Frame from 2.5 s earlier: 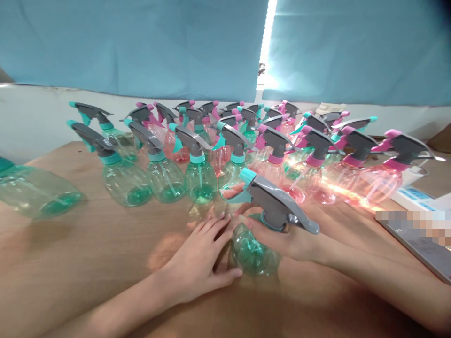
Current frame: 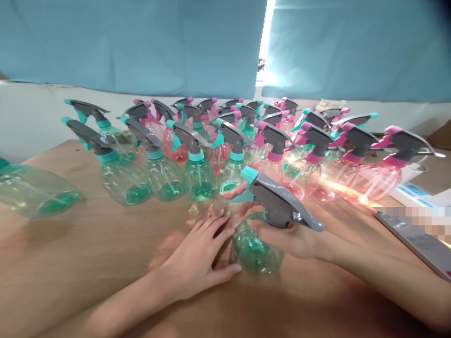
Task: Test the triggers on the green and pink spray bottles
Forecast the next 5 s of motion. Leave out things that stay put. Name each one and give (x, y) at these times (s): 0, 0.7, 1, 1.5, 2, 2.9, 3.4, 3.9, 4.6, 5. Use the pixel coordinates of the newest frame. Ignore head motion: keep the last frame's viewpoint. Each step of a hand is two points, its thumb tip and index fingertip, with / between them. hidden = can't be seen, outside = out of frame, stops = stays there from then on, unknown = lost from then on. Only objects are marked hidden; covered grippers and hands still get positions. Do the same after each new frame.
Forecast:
green spray bottle with grey head: (262, 231) (264, 215) (264, 216) (265, 217) (266, 219) (265, 219) (267, 221) (270, 221) (265, 222) (265, 221)
left hand: (239, 269)/(241, 228) (235, 254)/(229, 221) (235, 254)/(229, 221) unknown
right hand: (257, 225)/(234, 202) (259, 206)/(232, 183) (256, 204)/(237, 190) unknown

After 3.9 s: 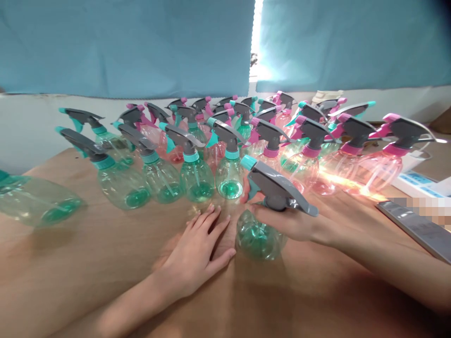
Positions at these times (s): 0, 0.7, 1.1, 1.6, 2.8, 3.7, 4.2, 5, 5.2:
green spray bottle with grey head: (264, 220) (261, 220) (260, 220) (260, 220) (268, 257) (78, 286) (67, 217) (79, 190) (79, 190)
green spray bottle with grey head: (118, 178) (118, 178) (118, 178) (118, 178) (118, 178) (118, 178) (118, 178) (112, 191) (100, 207)
right hand: (254, 209)/(255, 206) (246, 208)/(228, 179) (247, 207)/(232, 180) (249, 207)/(232, 180) (259, 240)/(236, 220) unknown

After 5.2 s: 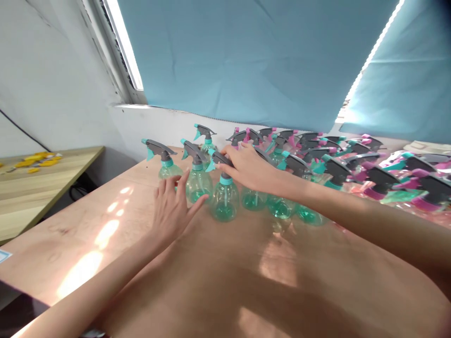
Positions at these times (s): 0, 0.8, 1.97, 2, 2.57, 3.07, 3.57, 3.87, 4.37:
green spray bottle with grey head: (225, 192) (337, 261) (382, 250) (382, 250) (390, 254) (404, 252) (395, 252) stops
left hand: (205, 194)/(191, 170) (359, 294)/(336, 238) (328, 264)/(317, 230) (327, 264)/(316, 230) (325, 263)/(314, 233) (323, 261)/(312, 236) stops
right hand: (219, 165)/(221, 159) (419, 294)/(371, 235) (394, 228)/(368, 206) (394, 229)/(368, 207) (408, 237)/(421, 240) (413, 225)/(377, 198) (407, 232)/(385, 223) (407, 233)/(384, 225) (406, 232)/(386, 220)

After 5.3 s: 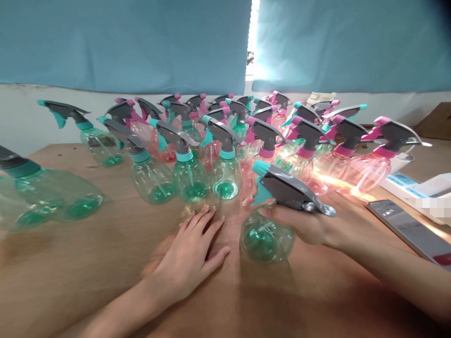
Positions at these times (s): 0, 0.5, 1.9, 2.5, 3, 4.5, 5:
right hand: (271, 214)/(271, 206) (262, 213)/(247, 189) (265, 211)/(254, 209) (264, 209)/(242, 196) (263, 208)/(233, 187) (264, 209)/(239, 198) unknown

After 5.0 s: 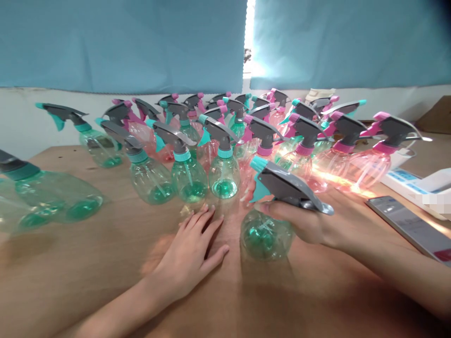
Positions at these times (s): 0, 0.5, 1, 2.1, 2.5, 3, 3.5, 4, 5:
green spray bottle with grey head: (268, 219) (268, 218) (268, 219) (268, 219) (269, 221) (269, 223) (266, 225) (186, 264) (91, 205)
left hand: (225, 245)/(222, 219) (226, 246)/(223, 219) (225, 245)/(223, 219) (226, 246)/(222, 219) (225, 245)/(222, 219) (225, 244)/(221, 218) (235, 256)/(232, 220) (207, 286)/(189, 229) (93, 206)/(81, 195)

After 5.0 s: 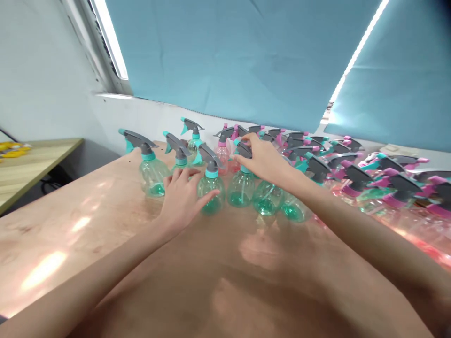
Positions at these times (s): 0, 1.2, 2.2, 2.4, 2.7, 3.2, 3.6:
green spray bottle with grey head: (211, 187) (215, 174) stops
green spray bottle with grey head: (242, 180) (270, 229) (351, 256) (361, 253) (360, 250) (359, 252) (364, 249)
left hand: (216, 188)/(207, 178) (278, 261)/(257, 213) (379, 309)/(348, 241) (350, 293)/(336, 235) (316, 274)/(303, 230) (311, 272)/(301, 235) (312, 270)/(304, 237)
right hand: (237, 156)/(240, 141) (282, 200)/(275, 185) (400, 245)/(410, 240) (397, 241)/(411, 241) (389, 238)/(400, 231) (376, 237)/(388, 232) (381, 232)/(385, 223)

